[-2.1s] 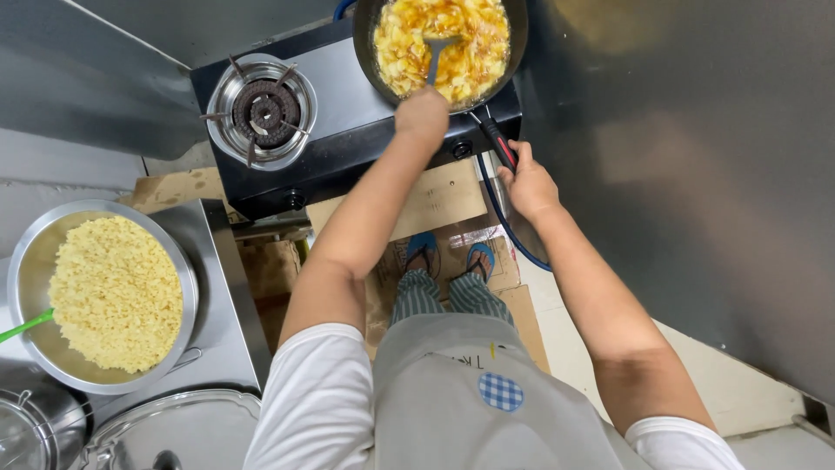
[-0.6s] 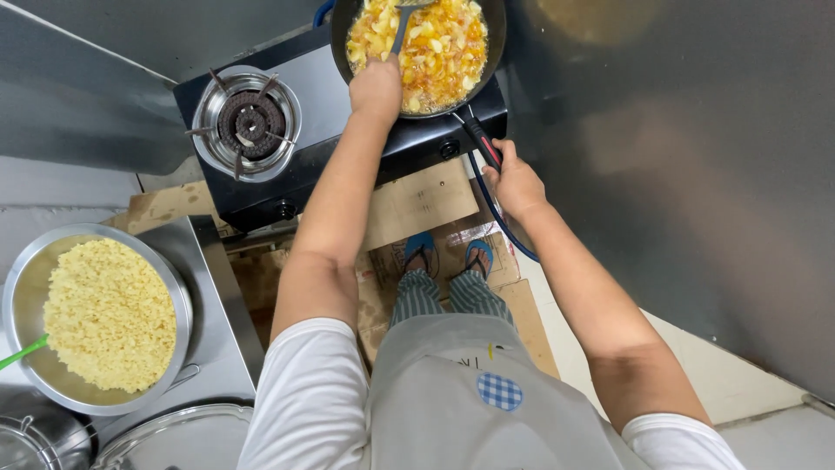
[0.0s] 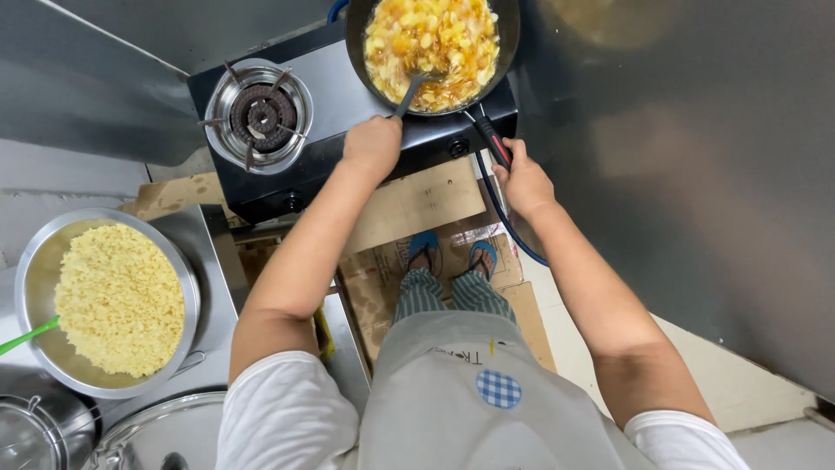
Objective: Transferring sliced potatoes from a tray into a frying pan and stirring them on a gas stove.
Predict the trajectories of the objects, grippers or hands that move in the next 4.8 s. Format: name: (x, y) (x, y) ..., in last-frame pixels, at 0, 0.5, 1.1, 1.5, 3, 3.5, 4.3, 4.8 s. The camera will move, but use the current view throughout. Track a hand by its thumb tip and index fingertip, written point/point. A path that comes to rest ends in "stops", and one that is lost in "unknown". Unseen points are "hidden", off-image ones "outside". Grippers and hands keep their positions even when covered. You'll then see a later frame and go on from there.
dark gray slotted spatula: (411, 91) (393, 110) (402, 36) (423, 56) (405, 29) (422, 63) (410, 113) (413, 44)
left hand: (386, 130)/(390, 132) (360, 141)/(364, 147) (376, 94)/(394, 67) (404, 103)/(410, 96) (382, 89)/(395, 64) (406, 116)/(410, 105) (387, 153)/(393, 146) (392, 97)/(402, 79)

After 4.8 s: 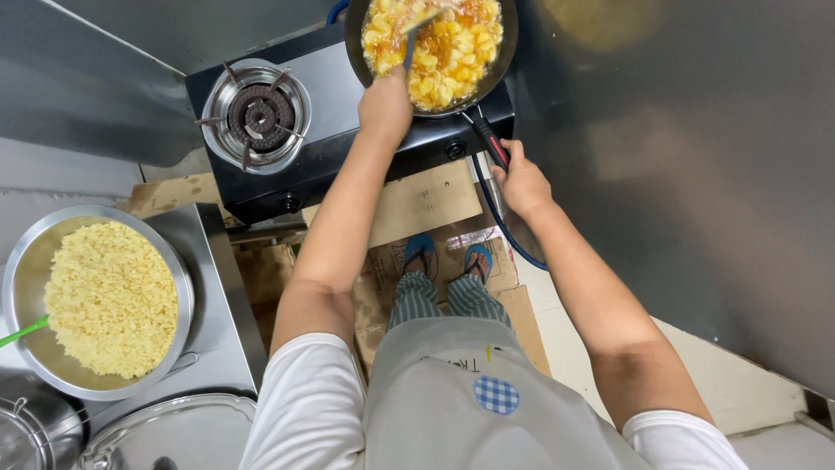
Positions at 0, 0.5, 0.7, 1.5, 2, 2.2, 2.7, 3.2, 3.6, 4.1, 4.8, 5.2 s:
dark gray slotted spatula: (411, 44) (422, 52) (423, 73) (396, 103) (354, 56) (366, 66) (421, 69) (425, 90) (391, 64) (404, 89) (396, 113) (406, 80)
left hand: (389, 97)/(400, 79) (403, 101)/(412, 87) (408, 116)/(412, 115) (373, 142)/(377, 132) (349, 95)/(351, 87) (356, 104)/(361, 101) (391, 119)/(397, 112) (404, 141)/(406, 131) (379, 114)/(380, 107) (389, 127)/(394, 122) (375, 153)/(378, 149) (392, 135)/(394, 120)

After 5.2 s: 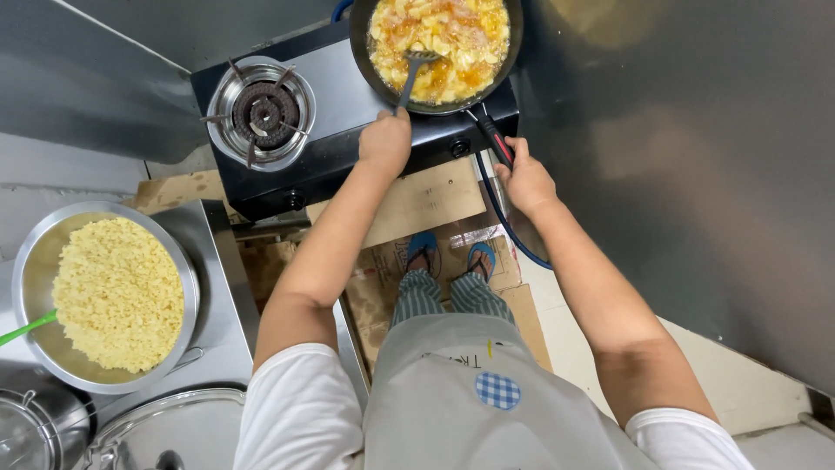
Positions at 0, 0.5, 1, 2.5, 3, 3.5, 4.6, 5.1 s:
dark gray slotted spatula: (411, 77) (404, 66) (412, 69) (412, 80) (416, 88) (424, 95) (438, 79) (433, 74)
left hand: (396, 132)/(398, 116) (402, 108)/(399, 112) (414, 110)/(414, 116) (418, 116)/(423, 113) (425, 118)/(426, 120) (433, 127)/(435, 128) (440, 118)/(440, 117) (432, 115)/(433, 113)

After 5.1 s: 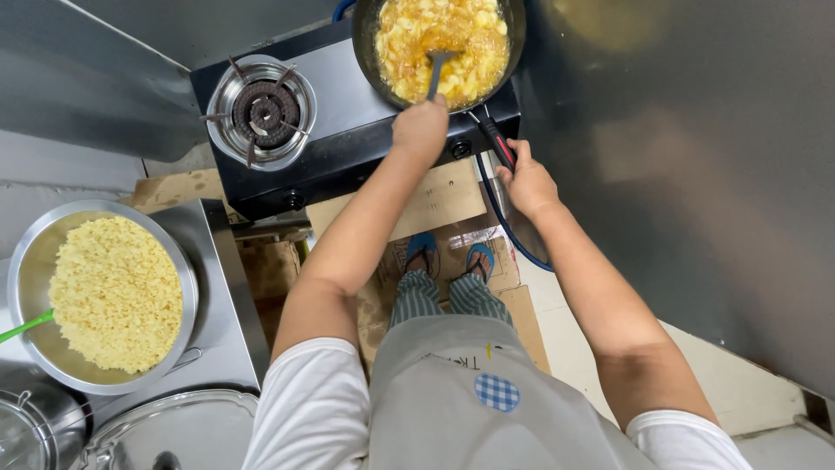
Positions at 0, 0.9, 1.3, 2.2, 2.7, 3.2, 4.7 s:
dark gray slotted spatula: (436, 73) (403, 106) (415, 80) (416, 65) (404, 93) (431, 109) (457, 81)
left hand: (434, 114)/(435, 113) (365, 136)/(384, 127) (384, 128)/(394, 110) (398, 110)/(404, 103) (388, 135)/(388, 128) (455, 172)/(444, 133) (239, 260)/(211, 243)
right hand: (498, 169)/(509, 146) (500, 167)/(510, 145) (499, 167)/(509, 146) (497, 170)/(509, 147) (498, 172)/(509, 148) (453, 128)/(452, 130) (491, 104)/(487, 92)

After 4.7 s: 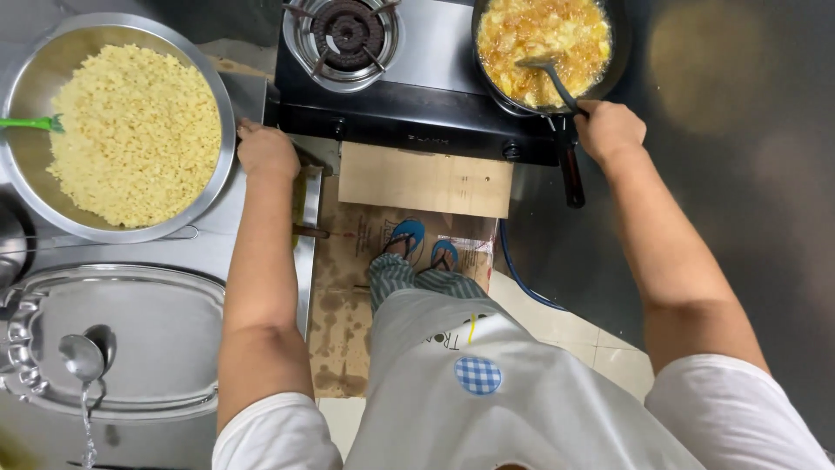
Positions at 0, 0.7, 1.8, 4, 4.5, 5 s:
dark gray slotted spatula: (557, 82) (582, 81) (562, 61) hidden hidden (571, 49)
left hand: (274, 158)/(253, 128) (281, 164)/(259, 129) (278, 160)/(256, 128) (283, 272)/(261, 270) unknown
right hand: (579, 115)/(578, 104) (605, 99)/(605, 94) (576, 91)/(574, 86) unknown

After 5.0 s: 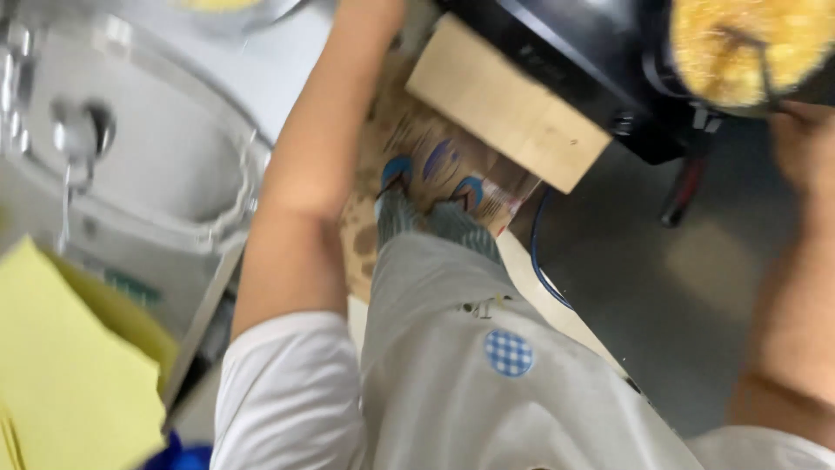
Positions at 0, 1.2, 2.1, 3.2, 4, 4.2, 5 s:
dark gray slotted spatula: (762, 63) (751, 78) (800, 64) (824, 26) (739, 81) (761, 101) (752, 81)
left hand: (347, 74)/(310, 29) (363, 20)/outside (366, 18)/outside (365, 24)/outside stops
right hand: (767, 116)/(771, 107) (757, 126)/(754, 117) (795, 118)/(796, 107) (800, 85)/(807, 69) (729, 127)/(731, 117) (760, 145)/(768, 131) (736, 130)/(742, 118)

